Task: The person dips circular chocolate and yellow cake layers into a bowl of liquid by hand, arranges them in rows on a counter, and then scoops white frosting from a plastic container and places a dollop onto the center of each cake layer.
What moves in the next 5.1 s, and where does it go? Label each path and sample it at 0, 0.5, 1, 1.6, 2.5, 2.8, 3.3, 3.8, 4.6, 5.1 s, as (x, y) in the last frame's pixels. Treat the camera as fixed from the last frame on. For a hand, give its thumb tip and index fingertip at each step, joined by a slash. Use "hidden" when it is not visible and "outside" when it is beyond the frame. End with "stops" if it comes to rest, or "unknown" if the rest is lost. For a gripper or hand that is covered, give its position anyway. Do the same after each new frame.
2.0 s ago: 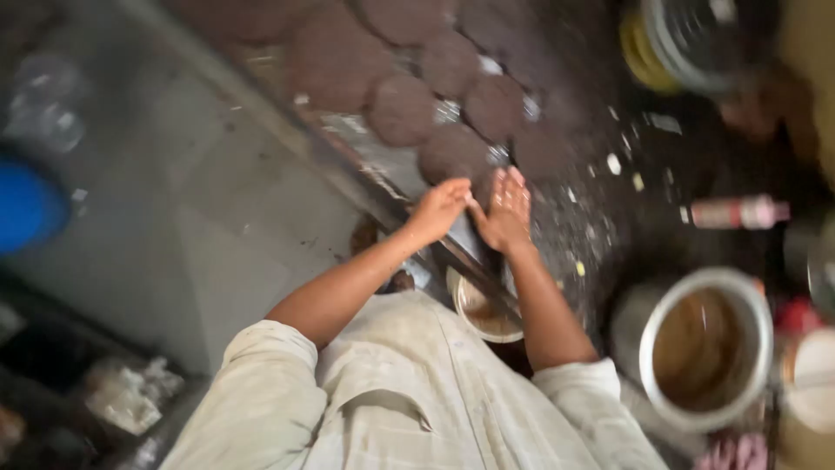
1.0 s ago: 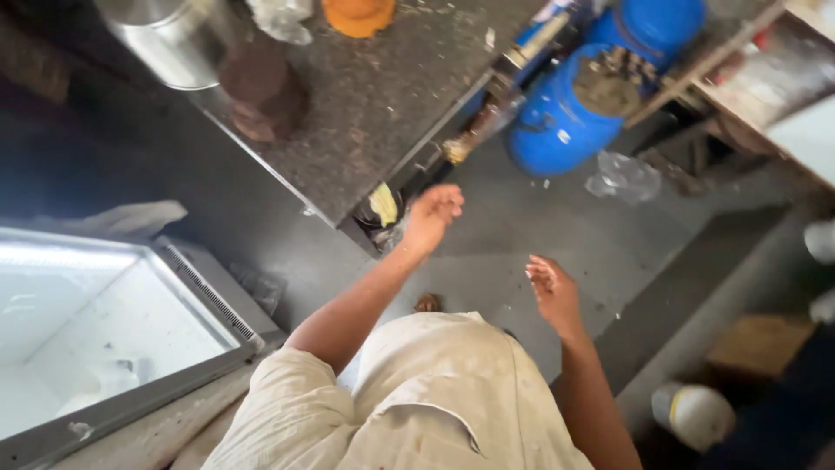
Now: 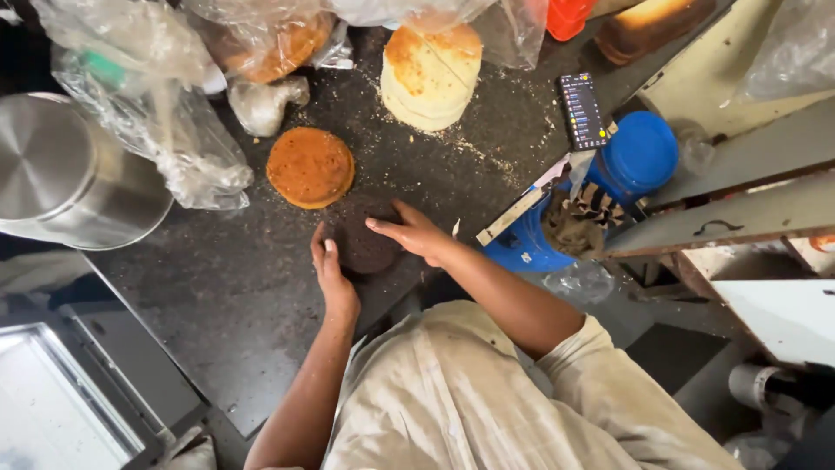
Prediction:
stack of chocolate cake layers: (364, 236) (361, 249) (344, 320) outside outside outside hidden hidden hidden hidden
left hand: (331, 242)/(327, 223) (337, 294)/(318, 291) (333, 358)/(326, 328) outside outside outside outside outside outside outside
right hand: (370, 221)/(378, 207) (374, 230)/(359, 200) (347, 308)/(322, 283) outside outside outside outside outside outside outside

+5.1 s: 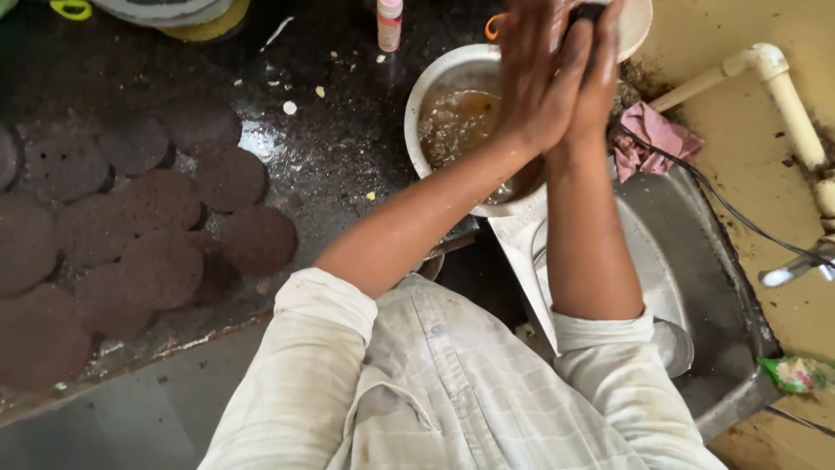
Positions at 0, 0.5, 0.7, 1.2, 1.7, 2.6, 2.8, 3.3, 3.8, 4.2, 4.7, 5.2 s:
round chocolate cake layer: (586, 16) (586, 39) (484, 127) (295, 114) (260, 103) stops
round chocolate cake layer: (162, 269) (162, 269) (162, 269) (162, 269) (168, 264) (479, 142) (477, 147) (472, 129) (527, 92) (566, 26) (406, 132) (301, 159)
left hand: (580, 36)/outside (574, 47)/(581, 13) (462, 86)/(496, 93) (256, 129)/(243, 125) (187, 274)/(109, 253) (465, 113)/(467, 109) (446, 101)/(452, 114) (440, 101)/(483, 111) (520, 54)/(482, 14) outside (383, 108)/(388, 94) (181, 257)/(100, 248)
right hand: (610, 27)/outside (580, 14)/(573, 12) (505, 83)/(477, 89) (293, 90)/(313, 51) (274, 123)/(274, 91) (482, 125)/(484, 106) (476, 121)/(476, 111) (486, 157)/(482, 132) (539, 50)/(511, 40) outside (413, 71)/(402, 69) (310, 162)/(322, 128)

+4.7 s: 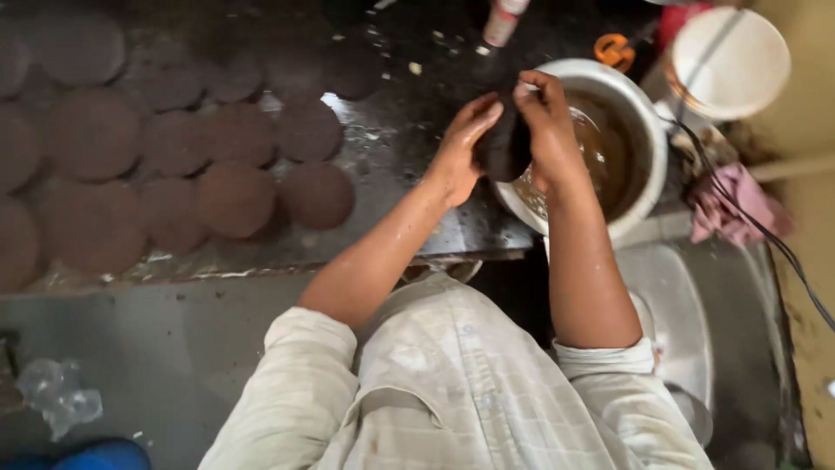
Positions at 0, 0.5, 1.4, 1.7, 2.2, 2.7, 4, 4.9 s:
round chocolate cake layer: (505, 137) (382, 133) (369, 120) stops
round chocolate cake layer: (236, 198) (235, 194) (568, 153) (533, 173) (577, 129) (636, 147) (372, 204) (375, 175)
left hand: (492, 108)/(496, 94) (252, 195)/(185, 166) (409, 197)/(392, 145) (457, 193)/(436, 133) (505, 128)/(529, 134) (636, 108)/(606, 65) (277, 207)/(202, 173) (234, 215)/(199, 194)
right hand: (537, 80)/(523, 74) (388, 139)/(409, 109) (602, 151)/(604, 132) (561, 143)/(577, 127) (582, 159)/(590, 125) (661, 119)/(630, 104) (381, 246)/(389, 182) (259, 205)/(255, 167)

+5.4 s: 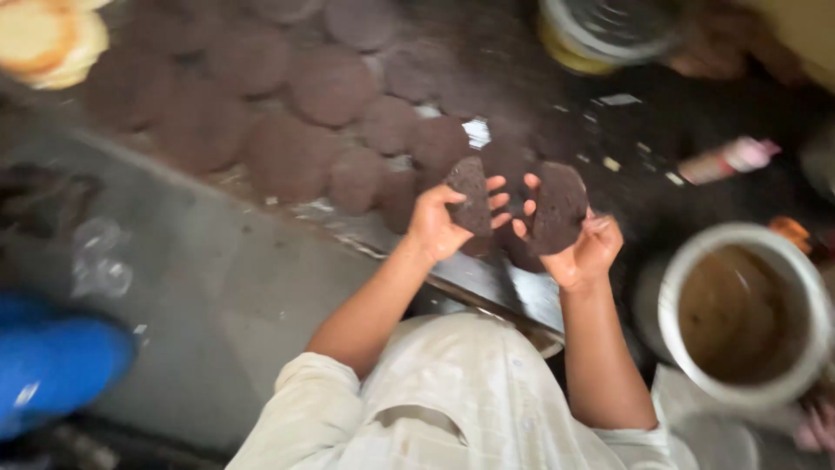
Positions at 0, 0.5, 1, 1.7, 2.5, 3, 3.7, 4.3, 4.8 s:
half chocolate cake layer: (558, 209) (682, 284) (816, 326) (784, 331) (630, 162) (629, 159) stops
half chocolate cake layer: (470, 196) (629, 282) (673, 284) (728, 287) (609, 141) (606, 141) stops
half chocolate cake layer: hidden (419, 191) (419, 191) (419, 191) (419, 191) (430, 184) (447, 172) (749, 336) (673, 314)
half chocolate cake layer: hidden (391, 187) (391, 187) (391, 187) (391, 187) (397, 188) (406, 188) (594, 232) (716, 283)
left hand: (459, 194)/(483, 172) (629, 291)/(650, 244) (673, 287)/(707, 266) (741, 284)/(745, 278) (582, 170)/(611, 143) (545, 152)/(552, 123) (399, 206)/(383, 189) (594, 240)/(612, 189) (697, 306)/(740, 258)
right hand: (581, 221)/(561, 171) (673, 306)/(696, 266) (773, 324)/(824, 308) (787, 324)/(797, 306) (611, 180)/(651, 164) (595, 167)/(608, 156) (441, 194)/(440, 174) (793, 321)/(790, 288) (657, 318)/(681, 271)

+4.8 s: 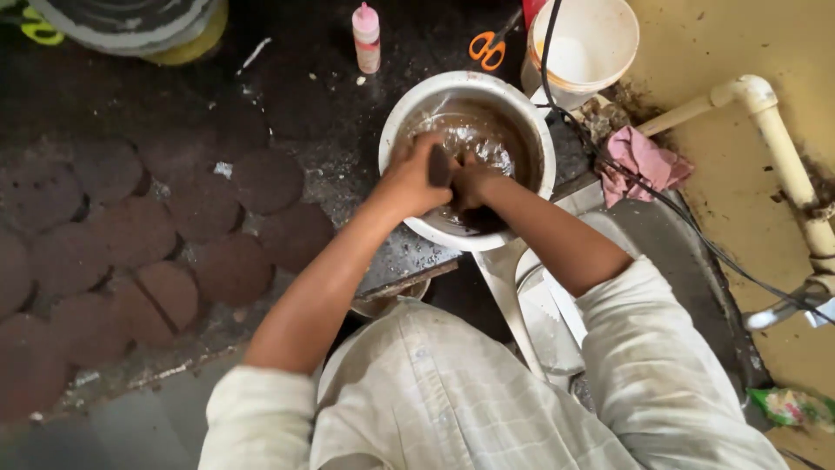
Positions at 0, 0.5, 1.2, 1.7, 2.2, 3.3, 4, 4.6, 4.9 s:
half chocolate cake layer: (467, 196) (519, 149) (537, 164) (532, 180) (506, 171) (358, 169) (349, 165) (341, 163) (341, 163)
half chocolate cake layer: (440, 166) (446, 200) (447, 142) (448, 140) (452, 146) (343, 165) (327, 168) (313, 170) (313, 170)
half chocolate cake layer: (170, 292) (170, 292) (170, 292) (170, 292) (170, 292) (170, 292) (170, 292) (169, 290) (150, 261)
half chocolate cake layer: (137, 313) (137, 313) (137, 313) (137, 313) (137, 313) (137, 313) (137, 313) (132, 309) (154, 303)
left hand: (443, 196)/(436, 132) (456, 188)/(446, 134) (453, 134)/(462, 127) (463, 106)/(466, 128) (472, 124)/(465, 125) (339, 170)/(331, 131) (290, 187)/(295, 160) (159, 308)/(100, 302) (157, 305)/(144, 293)
right hand: (456, 212)/(446, 156) (506, 152)/(511, 115) (585, 130)/(528, 122) (548, 148)/(537, 124) (511, 145)/(500, 131) (344, 202)/(363, 161) (356, 194)/(348, 170) (186, 295)/(185, 267) (184, 270)/(150, 212)

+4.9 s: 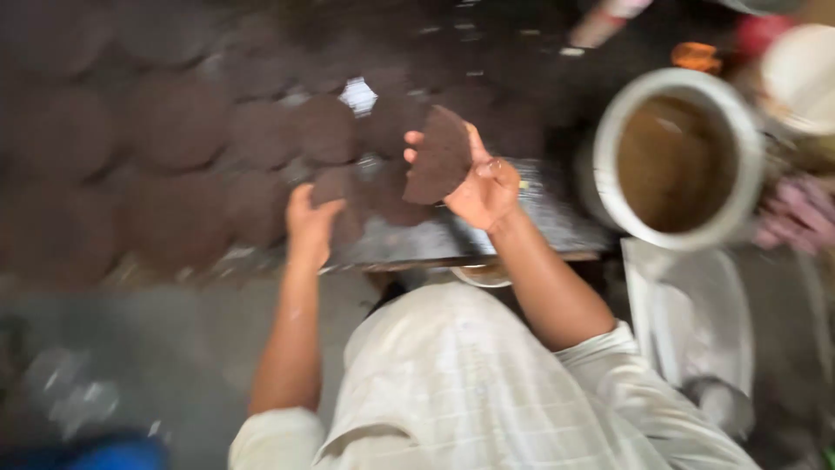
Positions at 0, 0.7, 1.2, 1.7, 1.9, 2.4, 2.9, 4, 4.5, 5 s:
half chocolate cake layer: (438, 157) (614, 168) (737, 167) (721, 177) (716, 172) (688, 156) (541, 218) (535, 185) hidden hidden
half chocolate cake layer: (335, 202) (581, 218) (632, 187) (672, 162) (675, 159) (656, 156) (495, 202) (507, 180) hidden hidden
left hand: (338, 205)/(325, 189) (583, 217)/(574, 155) (618, 188)/(633, 150) (695, 147)/(698, 132) (706, 143)/(693, 130) (676, 126)/(679, 133) (491, 191)/(496, 184) (518, 220)/(488, 197) (486, 244)/(474, 227) outside/(215, 469)
right hand: (469, 175)/(438, 111) (604, 208)/(614, 154) (749, 183)/(762, 134) (787, 148)/(754, 144) (775, 125)/(742, 144) (724, 128)/(713, 127) (553, 214)/(545, 192) (613, 238)/(644, 215) (509, 261)/(502, 246) (250, 414)/(239, 407)

